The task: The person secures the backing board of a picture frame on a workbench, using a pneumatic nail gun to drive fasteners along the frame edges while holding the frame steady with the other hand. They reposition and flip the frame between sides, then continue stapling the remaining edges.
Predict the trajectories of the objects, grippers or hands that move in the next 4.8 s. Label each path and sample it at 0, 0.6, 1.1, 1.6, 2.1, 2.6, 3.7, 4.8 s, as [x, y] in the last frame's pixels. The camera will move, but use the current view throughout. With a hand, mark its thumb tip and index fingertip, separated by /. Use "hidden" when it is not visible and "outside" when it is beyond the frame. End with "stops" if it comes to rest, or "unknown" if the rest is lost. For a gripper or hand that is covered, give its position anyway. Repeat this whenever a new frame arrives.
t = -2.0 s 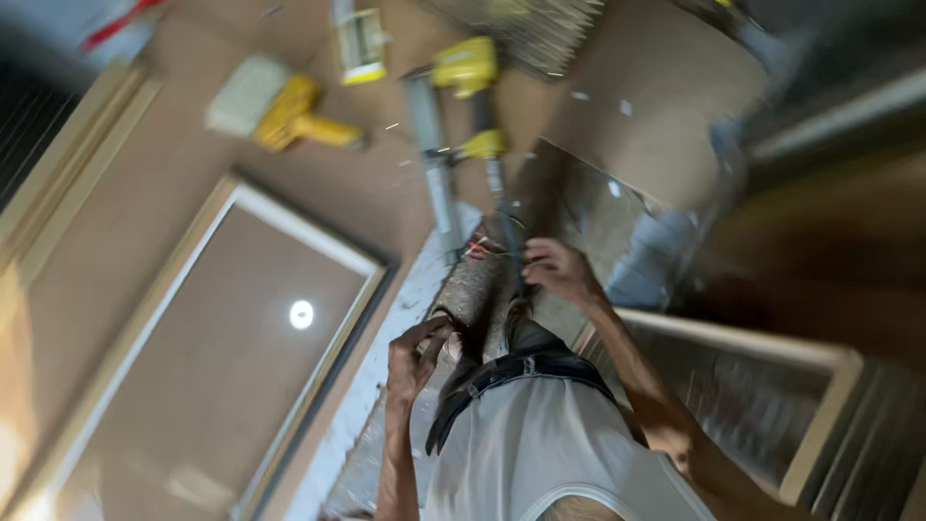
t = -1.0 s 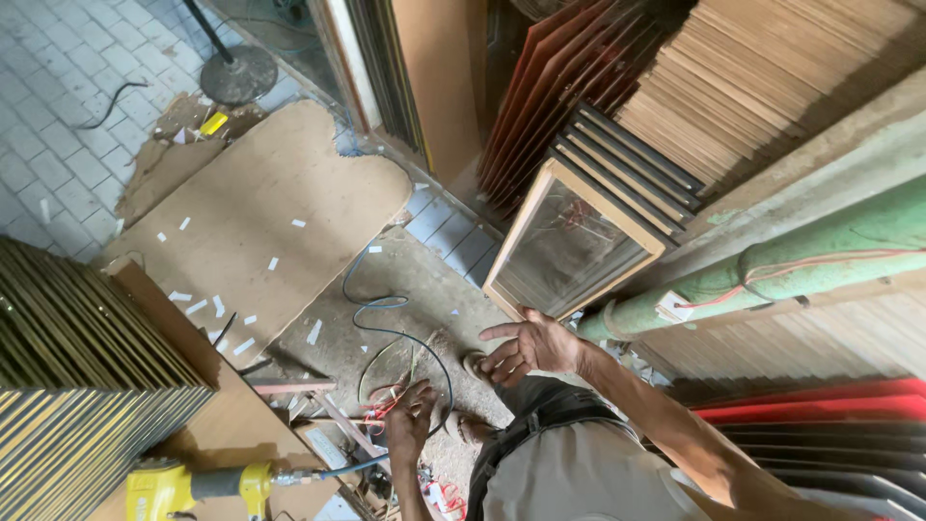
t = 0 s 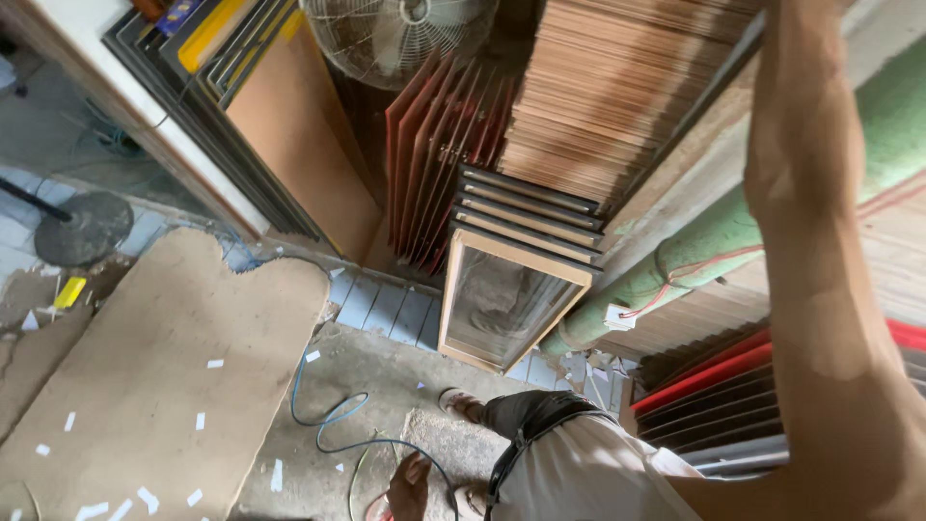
blue air hose: [362, 443] [362, 443] [362, 443] [362, 443] [362, 443] [362, 443] [428, 513] [421, 501]
left hand: [432, 448]/[419, 437] [416, 459]/[400, 453] [394, 478]/[375, 473] outside outside outside outside outside
right hand: [706, 4]/outside [622, 82]/[635, 47] unknown

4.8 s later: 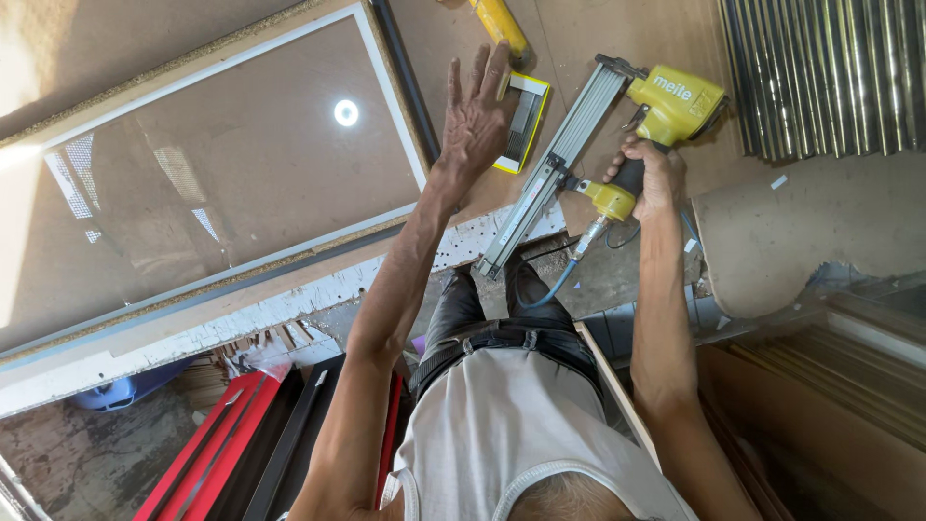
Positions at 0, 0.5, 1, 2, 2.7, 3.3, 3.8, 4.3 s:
yellow pneumatic nail gun: [619, 149] [615, 147] [615, 146] [639, 166] [652, 205] [658, 211] [663, 209] [632, 181]
strip of metal staples: [521, 119] [521, 119] [521, 119] [577, 96] [603, 161] [608, 173] [615, 169] hidden
blue air hose: [553, 289] [547, 288] [545, 284] [559, 308] [548, 343] [556, 348] [564, 346] [550, 329]
left hand: [501, 108]/[510, 103] [503, 115]/[500, 104] [481, 102]/[482, 100] [561, 114]/[553, 113] [592, 170]/[577, 175] [604, 184]/[600, 164] [608, 179]/[610, 157] [384, 265]/[429, 235]
right hand: [629, 147]/[631, 136] [627, 145]/[631, 136] [624, 137]/[626, 127] [655, 166]/[637, 137] [640, 227]/[634, 180] [646, 243]/[639, 187] [653, 242]/[643, 184] [636, 230]/[617, 155]

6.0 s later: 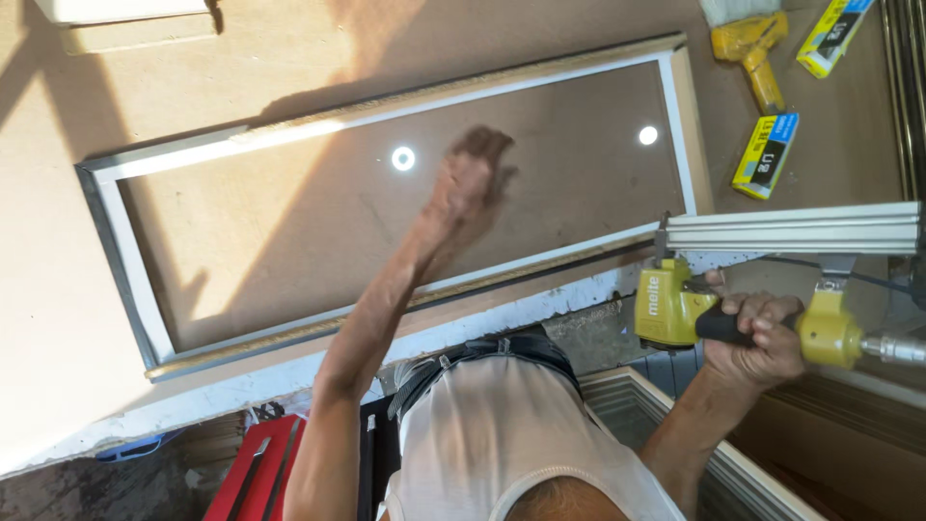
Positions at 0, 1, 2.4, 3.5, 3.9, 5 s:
yellow pneumatic nail gun: [738, 289] [535, 148] [498, 165] [392, 170] [392, 173] [527, 262]
blue air hose: hidden [775, 137] [722, 159] [559, 151] [561, 161] hidden
left hand: [512, 175]/[510, 142] [430, 130]/[437, 115] [426, 128]/[432, 114] [353, 152]/[358, 138] [355, 150]/[362, 136] [161, 110]/[174, 92]
right hand: [761, 328]/[764, 324] [534, 173]/[539, 168] [498, 197]/[503, 191] [396, 196]/[401, 186] [397, 200]/[403, 189] [543, 300]/[548, 307]

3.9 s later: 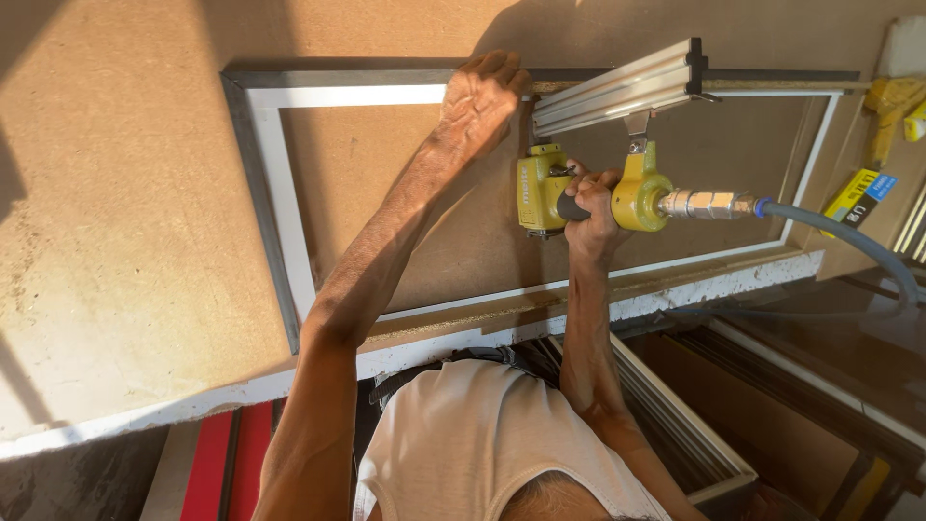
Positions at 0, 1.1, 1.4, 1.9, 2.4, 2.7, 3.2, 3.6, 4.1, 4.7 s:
yellow pneumatic nail gun: [593, 159] [679, 273] [673, 272] [658, 309] [604, 299] [577, 268] [549, 226] [508, 176] [506, 164] [460, 169]
blue air hose: [865, 246] hidden hidden hidden hidden [807, 389] [791, 336] [764, 259] [770, 247] [720, 235]
short particleboard strip: hidden outside [361, 72] [376, 66] [376, 76] [379, 90] [371, 92] [371, 91] [372, 93] [363, 93]
left hand: [499, 90]/[517, 78] outside [329, 75]/[353, 51] [343, 74]/[365, 43] [371, 85]/[386, 59] [378, 104]/[392, 69] [383, 106]/[396, 71] [391, 105]/[399, 71] [397, 104]/[404, 74] [370, 102]/[371, 75]
right hand: [589, 190]/[604, 183] [685, 312]/[692, 320] [681, 312]/[689, 320] [659, 346]/[673, 349] [602, 336]/[616, 339] [574, 305]/[592, 306] [544, 266]/[557, 266] [500, 210]/[510, 205] [499, 196]/[509, 193] [459, 205]/[467, 204]

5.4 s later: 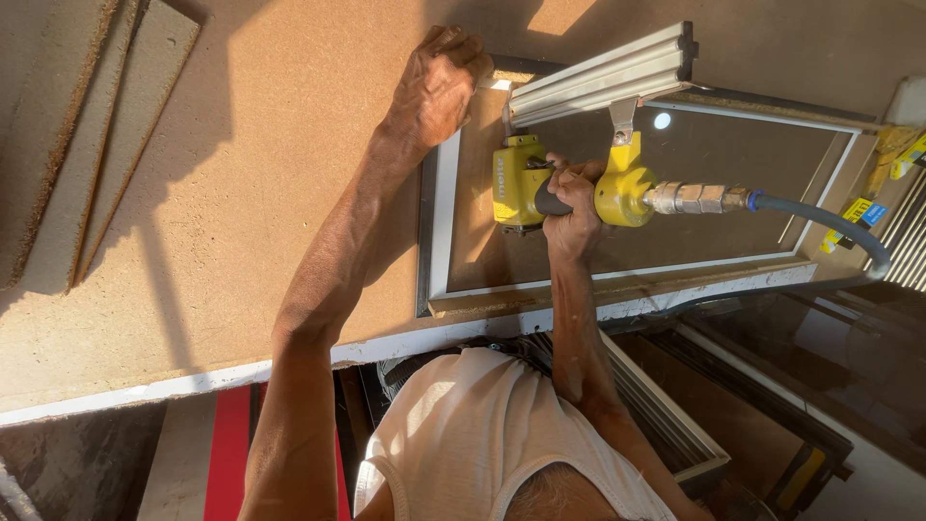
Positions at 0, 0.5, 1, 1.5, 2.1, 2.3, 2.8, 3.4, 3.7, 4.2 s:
yellow pneumatic nail gun: [573, 151] [701, 277] [755, 334] [802, 315] [795, 268] [795, 265] [804, 266] [818, 273] [823, 284] [841, 312]
short particleboard strip: [499, 77] [530, 69] [527, 61] [551, 71] stops
left hand: [465, 85]/[482, 66] [437, 58]/[452, 41] [557, 55]/[571, 32] [583, 24]/[566, 35] [625, 49]/[635, 47] [646, 52]/[658, 43] [555, 54]/[517, 14] [580, 76]/[538, 42] [570, 169]/[547, 148] [539, 238]/[529, 225]
right hand: [567, 184]/[578, 178] [690, 316]/[711, 309] [759, 357]/[766, 361] [800, 331]/[815, 327] [806, 287]/[820, 281] [808, 285]/[803, 292] [817, 285]/[815, 291] [832, 292]/[824, 299] [822, 305]/[830, 303] [830, 333]/[840, 334]

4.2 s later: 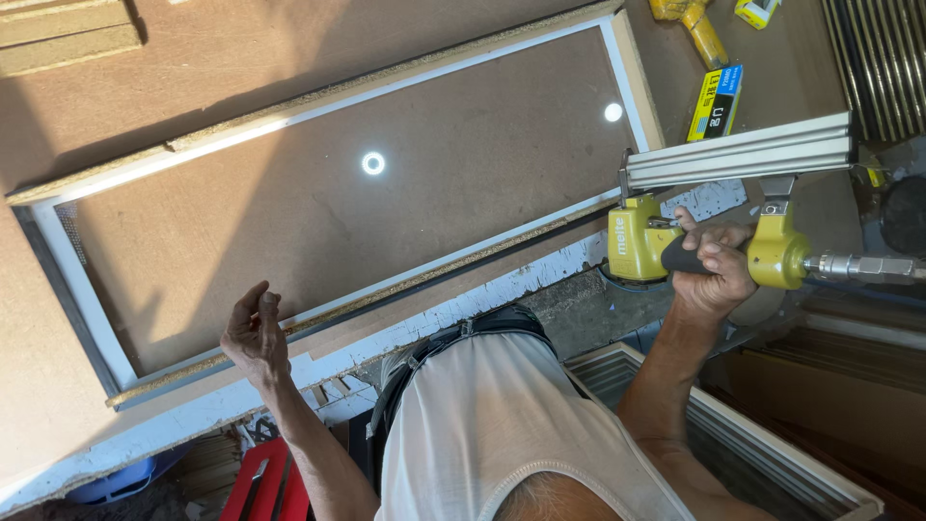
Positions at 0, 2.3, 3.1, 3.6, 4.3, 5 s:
yellow pneumatic nail gun: [709, 217] [522, 172] [492, 123] [323, 121] [117, 168] [123, 171]
blue air hose: hidden hidden hidden [471, 226] [218, 88] [216, 90]
short particleboard strip: hidden outside [136, 280] [127, 279] [128, 265] [129, 264]
left hand: [269, 295]/[262, 286] outside [142, 280]/[115, 272] [132, 285]/[97, 274] [149, 293]/[112, 278] [150, 295]/[117, 278]
right hand: [715, 251]/[727, 246] [562, 191]/[563, 191] [528, 139]/[527, 109] [357, 139]/[338, 120] [150, 187]/[154, 171] [154, 184]/[157, 170]

